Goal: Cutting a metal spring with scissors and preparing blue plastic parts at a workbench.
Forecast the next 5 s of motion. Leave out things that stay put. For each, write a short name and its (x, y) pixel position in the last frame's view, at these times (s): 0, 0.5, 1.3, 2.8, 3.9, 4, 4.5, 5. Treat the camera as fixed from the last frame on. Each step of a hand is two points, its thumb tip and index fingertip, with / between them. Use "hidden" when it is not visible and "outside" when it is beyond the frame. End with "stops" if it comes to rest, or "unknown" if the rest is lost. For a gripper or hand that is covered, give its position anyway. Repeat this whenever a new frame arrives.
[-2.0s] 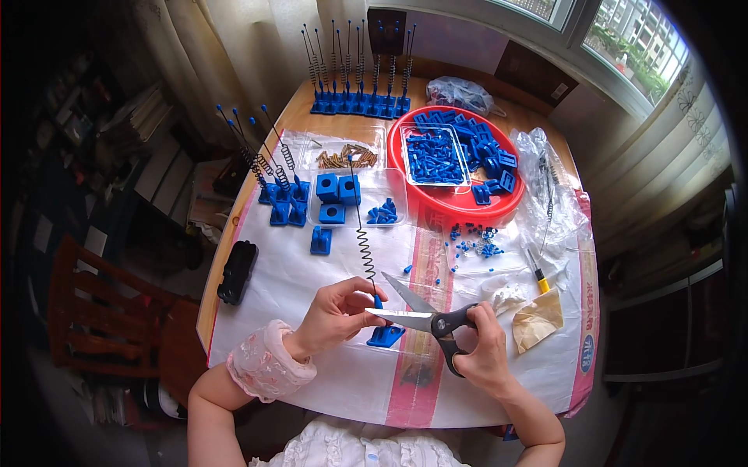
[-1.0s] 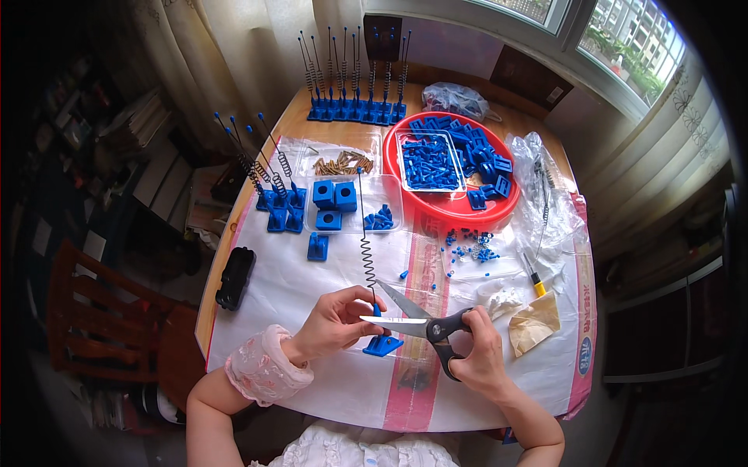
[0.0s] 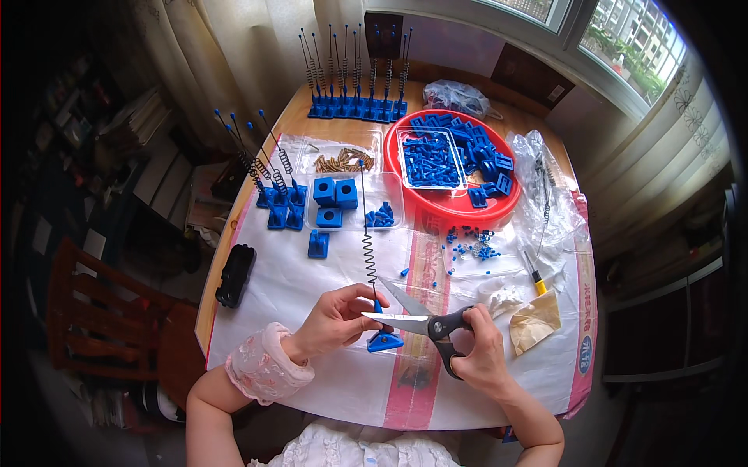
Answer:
black-handled scissors: (437, 327) (436, 329) (439, 325) (455, 319) (437, 327) (437, 327) (436, 328) (445, 320)

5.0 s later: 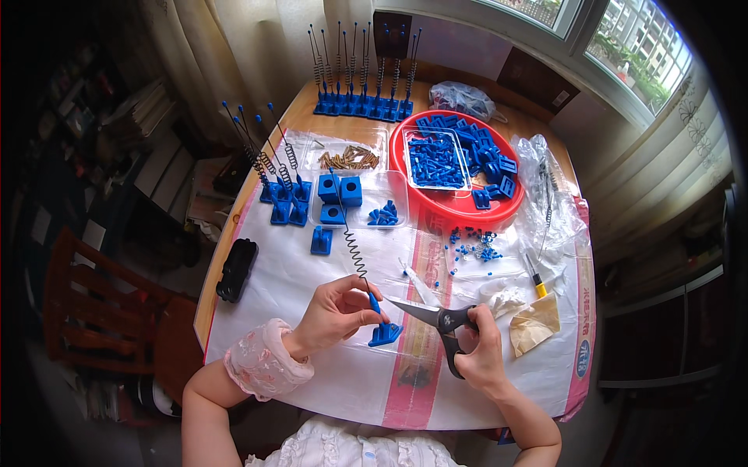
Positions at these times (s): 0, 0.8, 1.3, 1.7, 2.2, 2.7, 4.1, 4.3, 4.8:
black-handled scissors: (446, 320) (435, 329) (435, 329) (435, 328) (454, 320) (623, 320) (568, 318) stops
beige paper tissue: (534, 325) (534, 325) (534, 325) (534, 325) (534, 325) (534, 325) (527, 326) (528, 317) (412, 316)
right hand: (452, 345)/(465, 323) (448, 348)/(460, 325) (449, 348)/(460, 326) (450, 348)/(461, 326) (454, 344)/(471, 323) (598, 332)/(609, 331) (537, 321)/(545, 315) (516, 329)/(525, 321) (418, 319)/(420, 312)

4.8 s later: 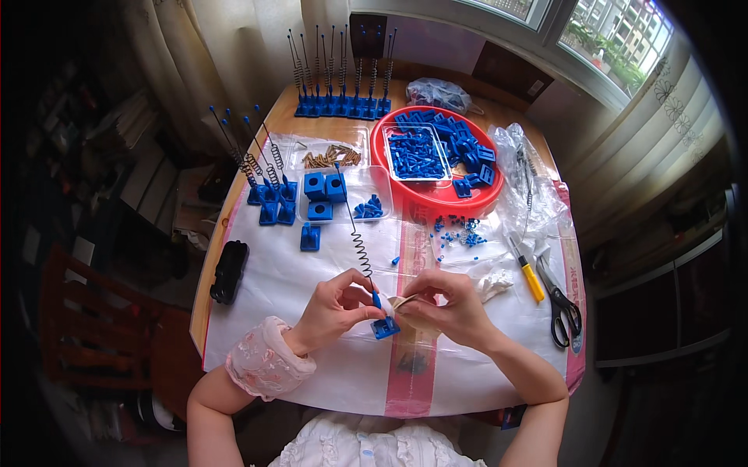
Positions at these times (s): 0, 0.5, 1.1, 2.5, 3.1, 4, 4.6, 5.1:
beige paper tissue: (403, 304) (385, 306) (395, 293) (383, 296) (393, 287) (499, 317) stops
right hand: (409, 306)/(411, 299) (385, 307)/(387, 303) (390, 296)/(394, 294) (385, 296)/(387, 294) (393, 292)/(395, 290) (566, 316)/(571, 305) (562, 323)/(574, 308) (562, 329)/(575, 315)

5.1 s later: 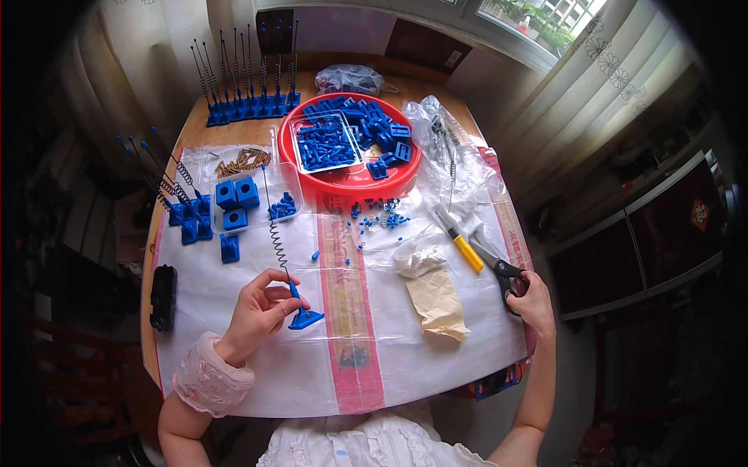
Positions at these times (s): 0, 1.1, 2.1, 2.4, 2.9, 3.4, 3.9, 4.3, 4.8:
wire spring on blue plastic base: (293, 290) (279, 267) (284, 276) stops
black-handled scissors: (501, 267) (386, 268) (353, 288) stops
left hand: (299, 301)/(295, 283) (279, 276)/(289, 262) (287, 288)/(294, 269) (292, 290)/(298, 272) (293, 291)/(299, 275) stops
right hand: (511, 294)/(523, 278) (410, 297)/(416, 270) (384, 309)/(388, 282) (382, 309)/(388, 282) (382, 314)/(387, 281) stops

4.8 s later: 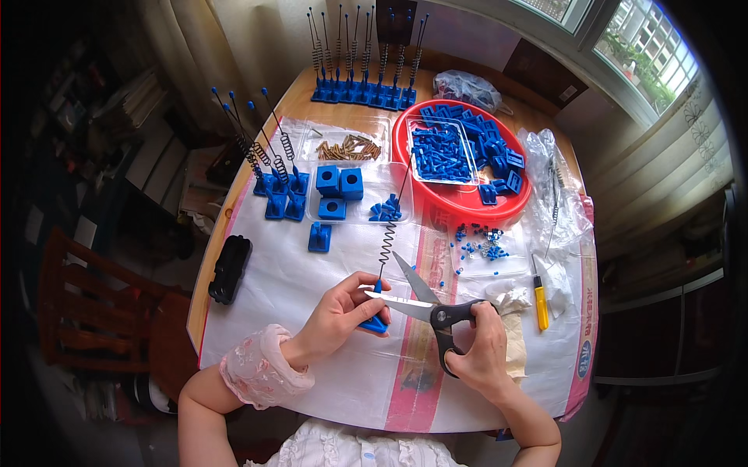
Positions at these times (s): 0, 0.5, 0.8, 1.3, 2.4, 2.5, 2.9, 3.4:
left hand: (381, 300)/(387, 289) (379, 297)/(381, 279) (370, 295)/(379, 274) (377, 302)/(382, 282) stops

